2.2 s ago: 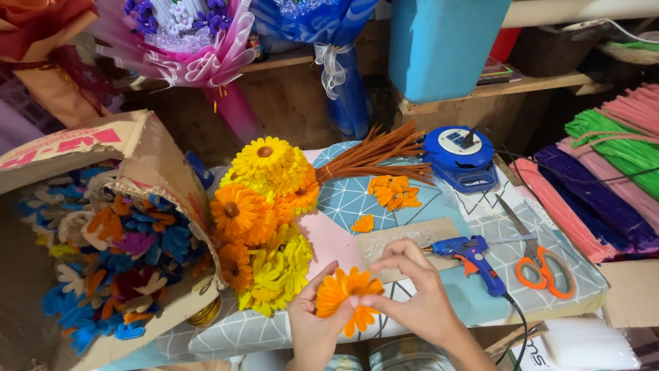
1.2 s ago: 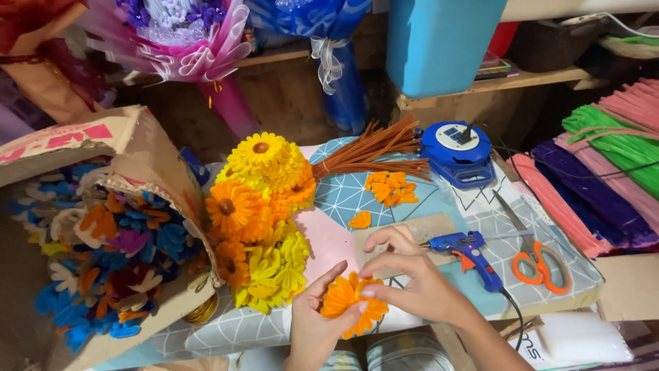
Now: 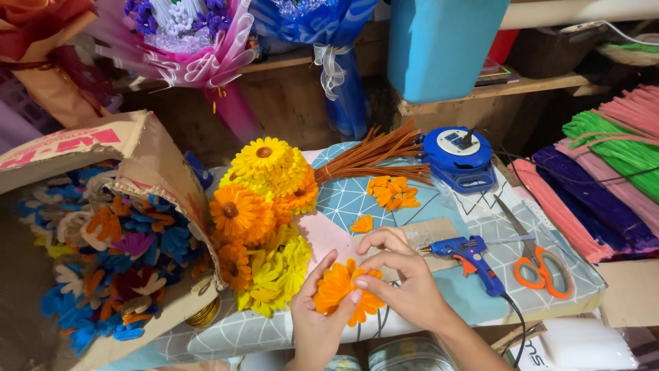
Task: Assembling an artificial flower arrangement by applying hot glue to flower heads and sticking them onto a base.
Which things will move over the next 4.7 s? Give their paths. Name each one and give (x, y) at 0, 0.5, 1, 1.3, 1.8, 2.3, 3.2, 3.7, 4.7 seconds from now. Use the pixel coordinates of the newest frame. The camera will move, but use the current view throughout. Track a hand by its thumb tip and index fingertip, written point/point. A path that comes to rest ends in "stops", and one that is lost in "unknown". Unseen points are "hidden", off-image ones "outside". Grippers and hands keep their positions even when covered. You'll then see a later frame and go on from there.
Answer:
orange pipe-cleaner flower head: (348, 292) (349, 291) (347, 296) (345, 308) (346, 299) (351, 297) (355, 314) (344, 295) (341, 316)
left hand: (360, 292)/(338, 257) (353, 290)/(345, 284) (355, 300)/(334, 267) (367, 311)/(345, 274) (362, 303)/(336, 266) (358, 302)/(334, 266) (363, 324)/(348, 281) (349, 295)/(325, 262) (352, 351)/(354, 332)
right hand: (357, 279)/(360, 280) (384, 280)/(381, 285) (377, 289)/(375, 284) (361, 296)/(363, 298) (362, 292)/(359, 283) (383, 267)/(376, 272) (369, 293)/(375, 297) (378, 281)/(376, 282) (433, 267)/(407, 258)

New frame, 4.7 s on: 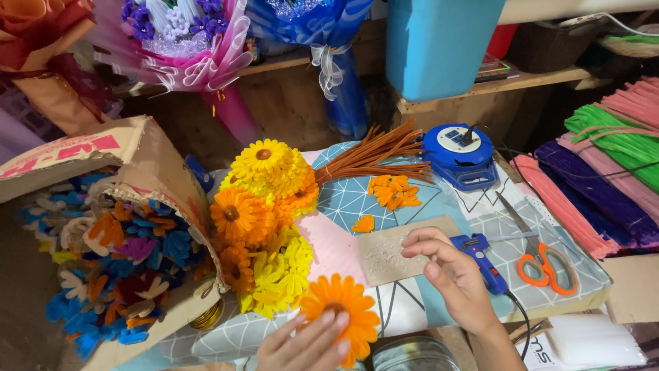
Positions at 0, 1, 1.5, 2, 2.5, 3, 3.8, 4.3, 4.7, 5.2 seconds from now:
small orange petal piece: (364, 224) (349, 234) (352, 261) (346, 268) (348, 273) (353, 267) (347, 272) (358, 257) (367, 273) (353, 275)
left hand: (351, 349)/(352, 330) (344, 270)/(337, 250) (353, 275)/(355, 272) (343, 275)/(338, 262) (334, 275)/(338, 272) (339, 280)/(347, 274) (351, 284)/(355, 287) (286, 273)/(294, 274) (360, 271)/(360, 260) (352, 276)/(355, 275)
right hand: (429, 264)/(404, 256) (357, 237)/(363, 248) (360, 269)/(358, 273) (356, 269)/(364, 281) (357, 277)/(366, 288) (357, 279)/(363, 291) (357, 278)/(357, 285) (369, 265)/(373, 277) (379, 283)/(385, 286) (457, 252)/(487, 247)

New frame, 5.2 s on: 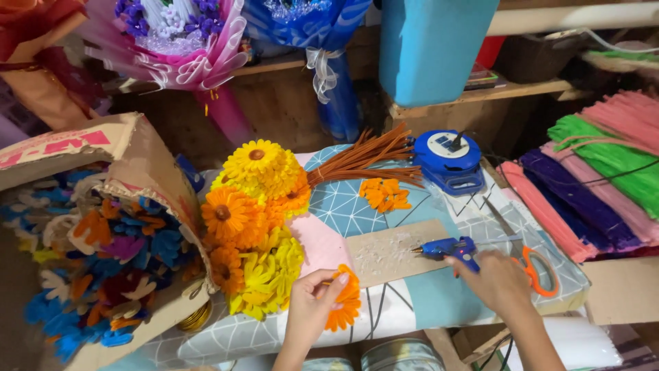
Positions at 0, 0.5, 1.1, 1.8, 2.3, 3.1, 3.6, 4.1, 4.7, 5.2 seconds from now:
orange pipe-cleaner flower head: (344, 309) (344, 309) (344, 309) (344, 309) (344, 309) (344, 309) (342, 305) (319, 286) (337, 294) (343, 297)
small orange petal piece: (347, 276) (349, 277) (350, 279) (349, 280) (346, 280) (387, 309) (403, 268) (377, 288) (356, 284) (359, 285)
blue hot glue gun: (454, 251) (455, 263) (413, 294) (414, 294) (415, 295) (458, 254) stops
left hand: (346, 277)/(349, 276) (348, 277)/(351, 279) (348, 280)/(351, 283) (348, 281)/(351, 283) (345, 282)/(348, 284) (380, 296)/(386, 297) (349, 307)/(339, 281) (319, 280)/(315, 273) (338, 286)/(334, 278) (340, 291)/(334, 284)
right hand: (448, 255)/(477, 250) (435, 277)/(435, 245) (406, 305)/(404, 286) (405, 306)/(405, 286) (404, 305)/(407, 281) (392, 293)/(373, 282) (412, 273)/(413, 277) (389, 287)/(385, 290) (363, 279)/(364, 284) (365, 280)/(367, 283)

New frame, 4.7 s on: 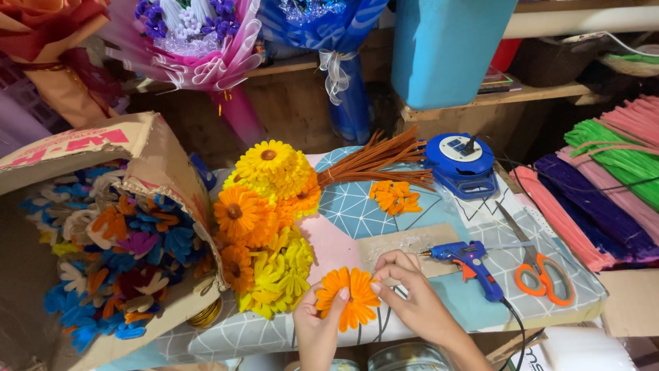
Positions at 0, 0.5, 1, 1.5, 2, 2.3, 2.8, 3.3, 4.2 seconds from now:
orange pipe-cleaner flower head: (346, 298) (352, 302) (352, 309) (347, 307) (349, 303) (346, 306) (345, 308) (351, 312) (338, 295)
left hand: (346, 289)/(343, 281) (349, 295)/(342, 288) (358, 304)/(337, 286) (353, 302)/(332, 280) (352, 301)/(331, 280) (351, 303)/(330, 280) (349, 304)/(325, 282) (359, 309)/(335, 281) (317, 294)/(287, 270)
right hand: (372, 283)/(372, 288) (374, 284)/(376, 288) (364, 293)/(364, 287) (383, 272)/(372, 267) (374, 289)/(377, 293) (373, 294)/(378, 297) (375, 296)/(380, 303) (362, 289)/(365, 285) (350, 286)/(343, 255)

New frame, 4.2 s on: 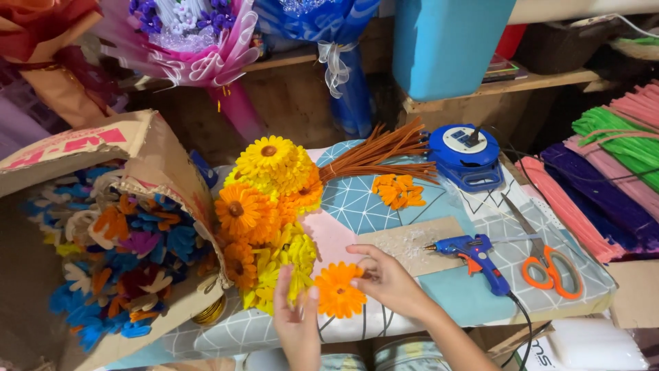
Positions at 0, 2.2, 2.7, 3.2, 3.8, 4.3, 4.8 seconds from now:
orange pipe-cleaner flower head: (340, 290) (379, 321) (330, 257) (325, 263) stops
small orange petal piece: hidden hidden hidden hidden (380, 185) (373, 254) (362, 266)
right hand: (352, 280)/(345, 249) (397, 312)/(379, 306) (342, 258)/(336, 256) (392, 180)/(388, 180) (382, 191)/(383, 197) (387, 263)/(380, 265) (372, 275)/(371, 276)

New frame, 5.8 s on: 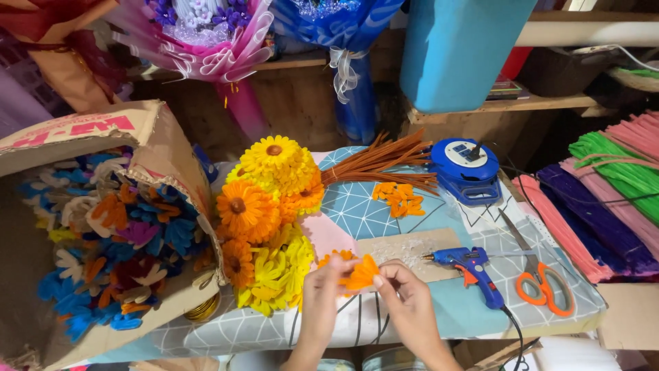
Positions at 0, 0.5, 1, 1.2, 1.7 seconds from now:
blue hot glue gun: (471, 267) (471, 267) (462, 260) (495, 252) (429, 303)
left hand: (348, 259)/(364, 269) (365, 271)/(367, 265) (361, 275)/(364, 275) stops
right hand: (376, 276)/(372, 287) (384, 275)/(383, 279) (456, 273)/(480, 269) (474, 267)/(477, 279) (422, 314)/(417, 290)

